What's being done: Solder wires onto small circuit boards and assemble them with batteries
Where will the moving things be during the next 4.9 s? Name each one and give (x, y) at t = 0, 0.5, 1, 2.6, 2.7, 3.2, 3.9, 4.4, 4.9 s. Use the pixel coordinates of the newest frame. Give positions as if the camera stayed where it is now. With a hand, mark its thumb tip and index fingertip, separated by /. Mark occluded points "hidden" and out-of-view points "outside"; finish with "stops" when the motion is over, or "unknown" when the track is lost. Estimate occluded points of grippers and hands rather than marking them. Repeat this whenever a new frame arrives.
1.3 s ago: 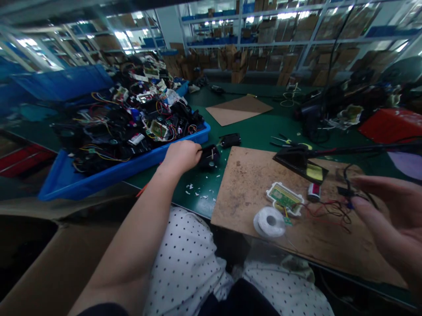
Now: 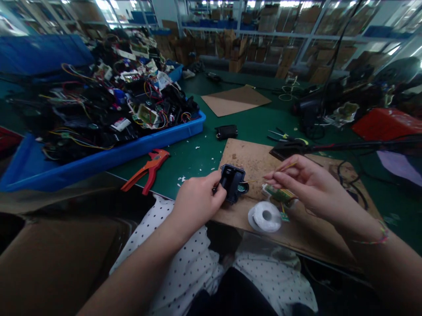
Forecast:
white housing with green circuit boards, wires and battery: (280, 194) (280, 194) (280, 194) (280, 194) (280, 194) (280, 194) (280, 194) (273, 189) (272, 188)
black plastic housing with wires: (233, 183) (233, 179) (240, 175) (235, 172) (235, 173) (233, 177) stops
black and red soldering iron: (349, 146) (349, 146) (349, 146) (349, 146) (349, 146) (364, 145) (339, 181) (301, 191) (297, 181)
left hand: (220, 186)/(217, 192) (223, 179)/(218, 182) (250, 174)/(248, 173) (245, 188)/(244, 189) (244, 189)/(244, 189) (252, 197)/(258, 194) (258, 202)/(265, 202) (258, 210)/(261, 210) (254, 206)/(256, 205)
right hand: (276, 174)/(280, 172) (377, 171)/(389, 165) (368, 208)/(383, 206) (363, 202)/(370, 199) (361, 201)/(370, 197) (321, 149)/(320, 147) (315, 202)/(333, 183) (280, 215)/(284, 193) (276, 208)/(284, 179)

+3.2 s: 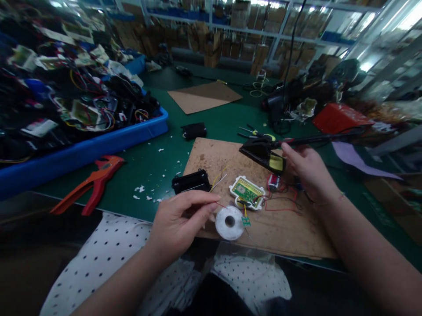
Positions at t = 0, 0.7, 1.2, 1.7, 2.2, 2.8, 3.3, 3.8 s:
black and red soldering iron: (309, 140) (253, 201) (239, 203) (232, 192) (237, 193) (237, 195) (235, 194) (232, 194)
left hand: (212, 205)/(217, 200) (216, 210)/(221, 210) (215, 220)/(217, 219) (212, 215)/(214, 214) (206, 207)/(207, 207) (206, 205)/(207, 206) (218, 213)/(218, 214) (221, 222)/(221, 225)
right hand: (281, 144)/(282, 142) (272, 202)/(282, 184) (243, 219)/(242, 197) (237, 213)/(242, 181) (242, 216)/(248, 185) (242, 218)/(245, 189) (240, 214)/(251, 186) (239, 216)/(253, 187)

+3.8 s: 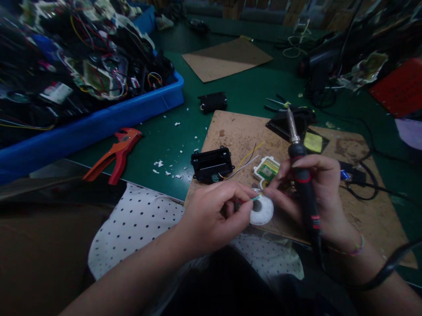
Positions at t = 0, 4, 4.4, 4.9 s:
black and red soldering iron: (302, 177) (334, 196) (305, 185) (307, 188)
left hand: (247, 206)/(247, 209) (245, 204)/(242, 208) (244, 205)/(244, 207) (224, 182)/(226, 175)
right hand: (268, 201)/(295, 170) (281, 199)/(334, 181) (262, 200)/(296, 164) (261, 201)/(299, 166)

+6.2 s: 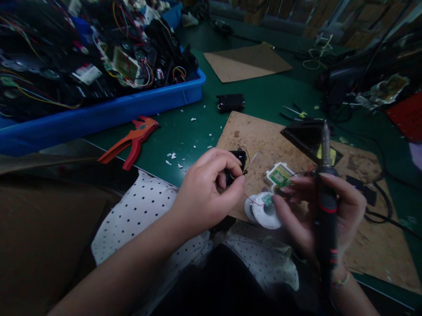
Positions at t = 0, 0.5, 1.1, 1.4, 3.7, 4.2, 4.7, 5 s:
black and red soldering iron: (326, 197) (326, 198) (327, 198) (326, 199) (364, 220) (339, 220) stops
left hand: (240, 179)/(241, 180) (258, 181)/(254, 181) (259, 181)/(256, 178) (265, 194)/(264, 193) (256, 212)/(257, 213) stops
right hand: (273, 205)/(322, 174) (273, 204)/(319, 174) (276, 204)/(320, 174) (276, 205)/(321, 174) (401, 219)/(368, 223) (350, 207)/(339, 219) (346, 208)/(336, 218) (345, 206)/(333, 216)

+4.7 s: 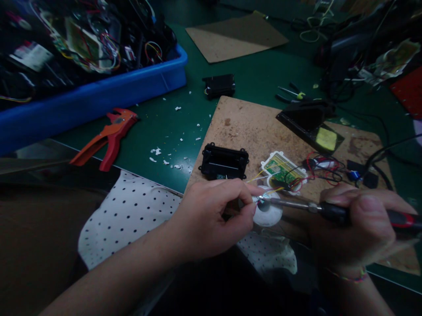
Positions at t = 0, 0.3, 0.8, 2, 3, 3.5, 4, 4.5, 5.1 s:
black and red soldering iron: (340, 214) (341, 214) (348, 213) (339, 213) (361, 197) (362, 192) (359, 194) (357, 191) (356, 191)
left hand: (249, 207)/(248, 212) (249, 208)/(248, 213) (249, 209)/(248, 213) (248, 210)/(248, 213) (249, 209)/(247, 213) (251, 190)/(253, 182) (266, 162)/(267, 164) (256, 209)/(254, 211) (252, 200)/(251, 202)
right hand: (352, 201)/(340, 213) (351, 198)/(336, 210) (362, 200)/(350, 211) (349, 200)/(341, 209) (288, 194)/(391, 169) (272, 192)/(399, 154) (270, 198)/(381, 160) (269, 197)/(368, 158) (268, 197)/(379, 157)

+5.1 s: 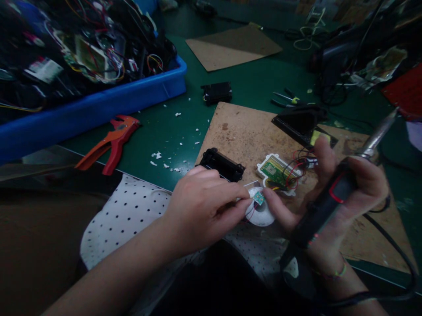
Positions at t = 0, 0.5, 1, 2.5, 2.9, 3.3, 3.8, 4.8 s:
black and red soldering iron: (340, 189) (339, 187) (329, 187) hidden (329, 203) (326, 202) (325, 202) hidden
left hand: (247, 200)/(246, 202) (252, 209)/(255, 215) (250, 205)/(252, 206) (246, 203)/(246, 205) stops
right hand: (263, 197)/(355, 157) (263, 195)/(350, 157) (259, 207)/(331, 159) unknown

